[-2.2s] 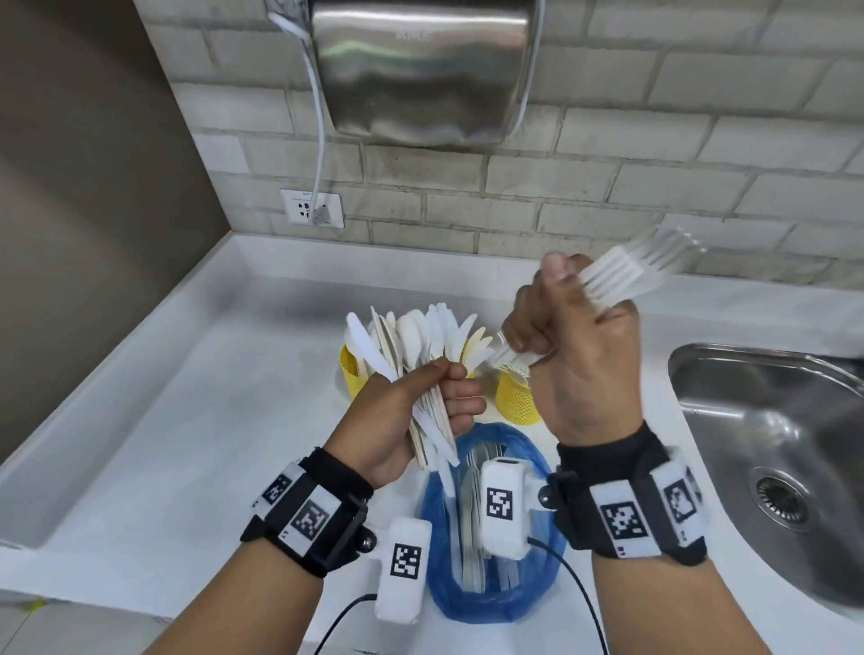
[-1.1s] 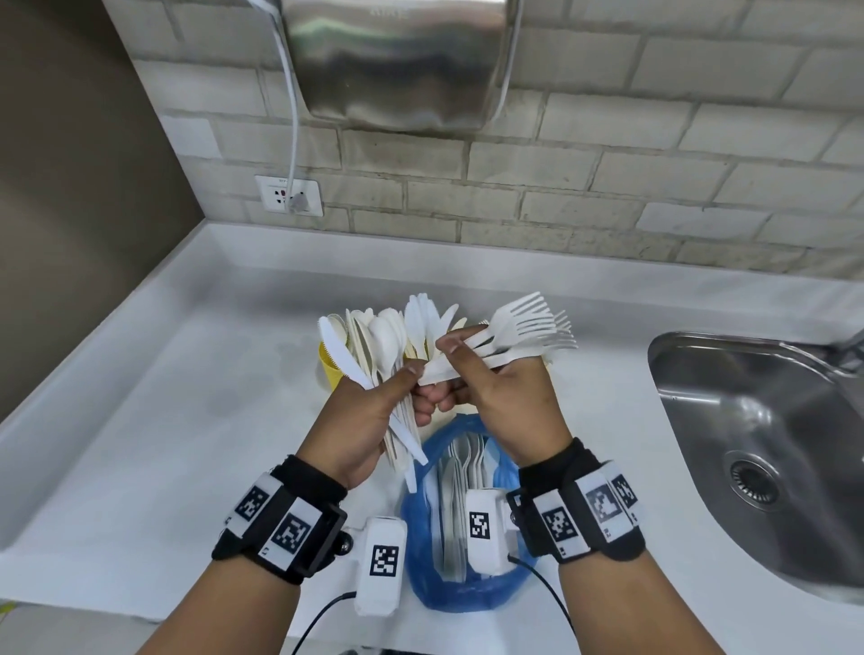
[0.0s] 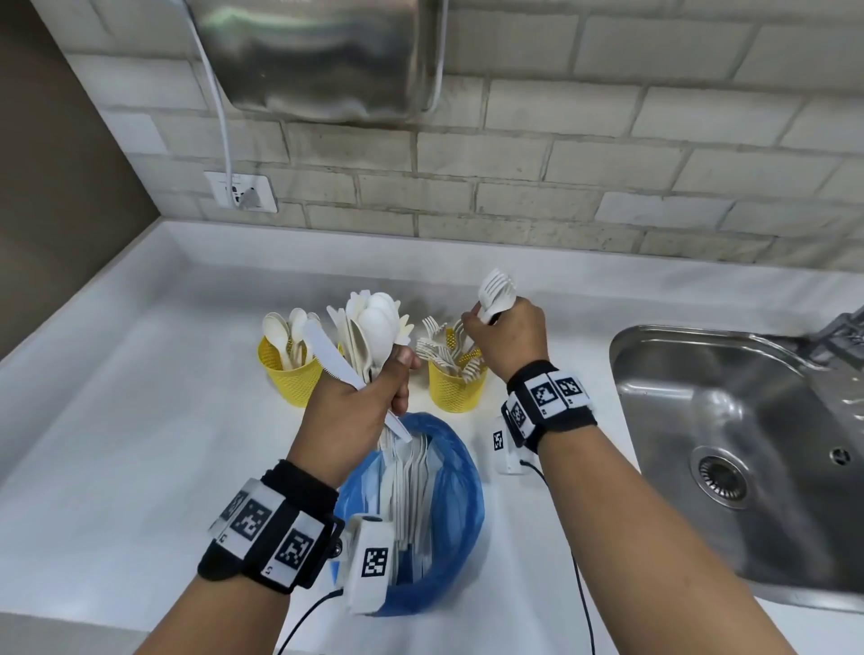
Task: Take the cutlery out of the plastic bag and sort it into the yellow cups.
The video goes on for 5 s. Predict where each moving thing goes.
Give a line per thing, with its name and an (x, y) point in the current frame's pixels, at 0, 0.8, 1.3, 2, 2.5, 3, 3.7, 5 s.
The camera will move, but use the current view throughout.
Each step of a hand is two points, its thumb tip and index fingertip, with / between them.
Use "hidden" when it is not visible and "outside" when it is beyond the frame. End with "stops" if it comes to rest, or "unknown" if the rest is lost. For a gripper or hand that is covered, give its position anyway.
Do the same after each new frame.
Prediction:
bunch of white plastic knives and mixed cutlery: (365, 358) (431, 380) (431, 368) (444, 358) (453, 365) (456, 358) (452, 365) (485, 348)
bunch of white plastic spoons: hidden hidden hidden hidden (498, 328) (562, 300) (548, 339) (536, 321)
left hand: (400, 347)/(420, 370) (464, 374)/(479, 394) (465, 364)/(475, 382) (481, 356)/(489, 364) (495, 363)/(504, 378) (500, 355)/(511, 368) (505, 354)/(485, 378) (512, 354)/(510, 344)
right hand: (467, 314)/(473, 327) (484, 363)/(484, 327) (462, 403)/(472, 334) (491, 365)/(494, 300) (520, 328)/(514, 328) (603, 271)/(599, 265) (504, 332)/(507, 329) (537, 310)/(520, 298)

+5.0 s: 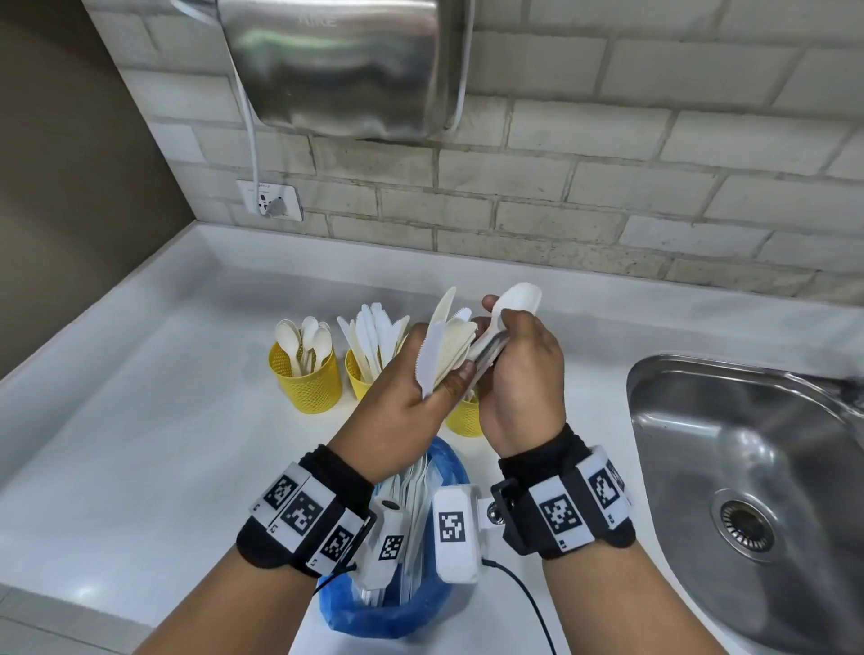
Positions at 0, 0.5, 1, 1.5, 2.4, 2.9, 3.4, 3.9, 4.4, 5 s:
bunch of white plastic knives and mixed cutlery: (439, 354) (420, 348) (421, 352) (430, 361) (442, 366) (413, 361) (427, 362) (414, 361) (399, 363) (409, 358)
bunch of white plastic spoons: (499, 328) (582, 319) (494, 328) (551, 322) (589, 304) (532, 312) (465, 327) (478, 303) (468, 318) (440, 323)
left hand: (464, 361)/(467, 351) (451, 347)/(442, 379) (450, 352)/(465, 347) (454, 360)/(447, 392) (468, 365)/(466, 386) (454, 362)/(423, 394) (460, 367)/(441, 392) (436, 372)/(433, 376) (408, 365)/(419, 352) (435, 367)/(439, 349)
right hand: (502, 317)/(483, 303) (589, 268)/(581, 274) (453, 337)/(450, 322) (505, 293)/(519, 306) (598, 275)/(596, 273) (489, 277)/(491, 290) (442, 330)/(442, 317) (446, 300)/(466, 317) (436, 308)/(452, 309) (414, 320)/(445, 273)

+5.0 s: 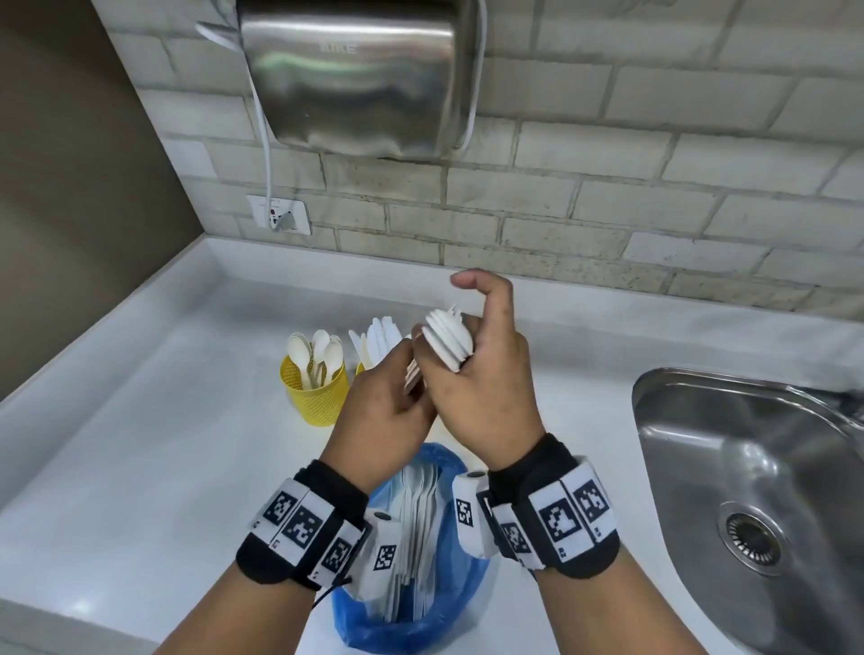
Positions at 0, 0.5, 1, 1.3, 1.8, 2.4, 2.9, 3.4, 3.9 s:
bunch of white plastic knives and mixed cutlery: (413, 374) (409, 366) (313, 364) (243, 354) (225, 365) (226, 373) (270, 352) (292, 352) (312, 342)
bunch of white plastic spoons: (447, 340) (497, 356) (392, 359) (353, 325) (290, 365) hidden hidden hidden hidden
left hand: (440, 384)/(443, 366) (463, 395)/(449, 417) (350, 386)/(311, 412) (281, 362)/(286, 372) (243, 366)/(245, 393) (238, 360)/(248, 397) (252, 356)/(275, 370) (258, 364)/(276, 370) (278, 346)/(289, 348)
right hand: (421, 337)/(452, 290) (501, 311)/(496, 342) (401, 349)/(401, 338) (369, 308)/(361, 302) (291, 366)/(301, 351) (243, 333)/(252, 366) (277, 322)/(279, 342) (294, 311)/(291, 332) (318, 311)/(311, 330)

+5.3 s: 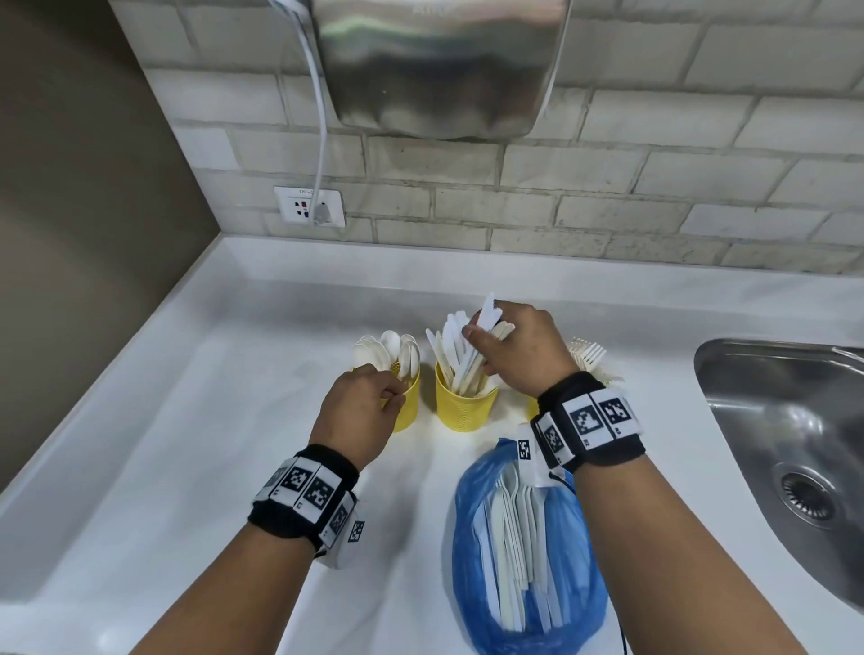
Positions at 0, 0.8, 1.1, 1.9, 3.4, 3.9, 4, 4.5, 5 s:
blue plastic bag: (527, 548) (527, 548) (527, 548) (527, 548) (535, 519) (559, 551) (563, 558) (606, 589) (604, 579)
bundle of mixed white plastic cutlery: (517, 547) (517, 547) (517, 547) (517, 547) (515, 479) (544, 509) (553, 513) (581, 543) (554, 531)
left hand: (398, 395)/(403, 390) (396, 403)/(400, 399) (390, 405)/(393, 399) (438, 407)/(430, 389) (518, 518)/(460, 473) (505, 538)/(477, 481) (508, 539)/(482, 478) (537, 554)/(520, 519) (523, 522)/(508, 488)
right hand: (468, 325)/(475, 331) (441, 362)/(445, 347) (457, 417)/(453, 402) (488, 378)/(478, 373) (565, 523)/(546, 469) (572, 509)/(561, 453) (567, 503)/(563, 459) (602, 505)/(584, 486) (629, 517)/(609, 496)

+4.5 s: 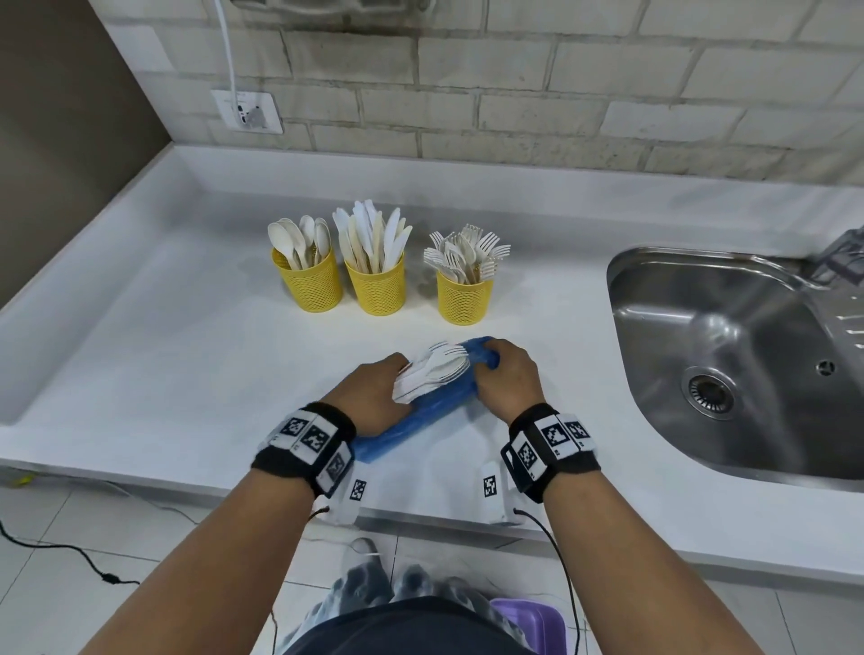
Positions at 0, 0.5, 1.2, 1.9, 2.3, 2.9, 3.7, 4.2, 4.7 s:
bundle of mixed white plastic cutlery: (425, 375) (384, 351) (391, 351) (364, 298) (404, 288) (383, 247) (295, 225) (346, 244) (337, 212)
left hand: (415, 401)/(409, 376) (398, 370)/(392, 345) (418, 364)/(409, 335) (396, 287)/(396, 299) (444, 312)/(438, 300) (423, 280)/(422, 265) (321, 210)/(271, 115) (326, 167)/(333, 107) (391, 233)/(393, 215)
right hand: (483, 368)/(474, 355) (507, 380)/(495, 364) (474, 347)/(476, 347) (495, 384)/(501, 348) (382, 382)/(384, 349) (381, 316)/(373, 311) (312, 283)/(307, 288) (319, 273)/(320, 278) (356, 266)/(349, 234)

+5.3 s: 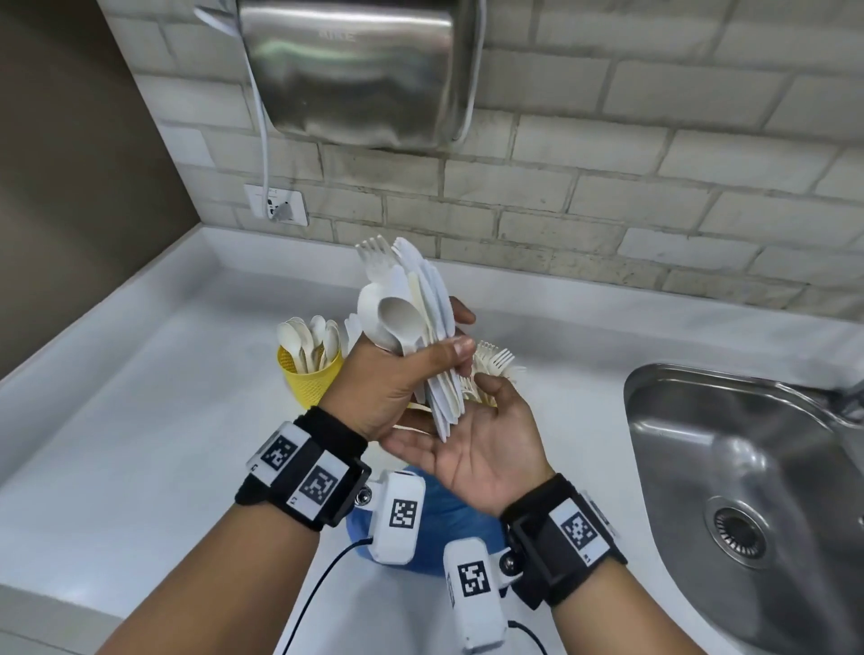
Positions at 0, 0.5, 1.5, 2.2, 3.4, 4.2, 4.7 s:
bundle of mixed white plastic cutlery: (416, 335) (440, 345) (425, 364) (346, 343) (328, 338) (352, 352) (352, 366)
few white and cream plastic knives: hidden hidden (479, 348) (409, 337) (431, 308) (446, 263) (410, 281)
left hand: (466, 341)/(465, 317) (480, 375)/(489, 365) (469, 391)/(482, 369) (383, 365)/(400, 354) (380, 366)/(379, 356) (383, 385)/(385, 377) (384, 399)/(383, 396)
right hand: (468, 369)/(405, 374) (466, 359)/(439, 350) (488, 307)/(480, 310) (421, 306)/(407, 310) (395, 290)/(387, 308) (404, 261)/(404, 274) (378, 315)/(381, 310)

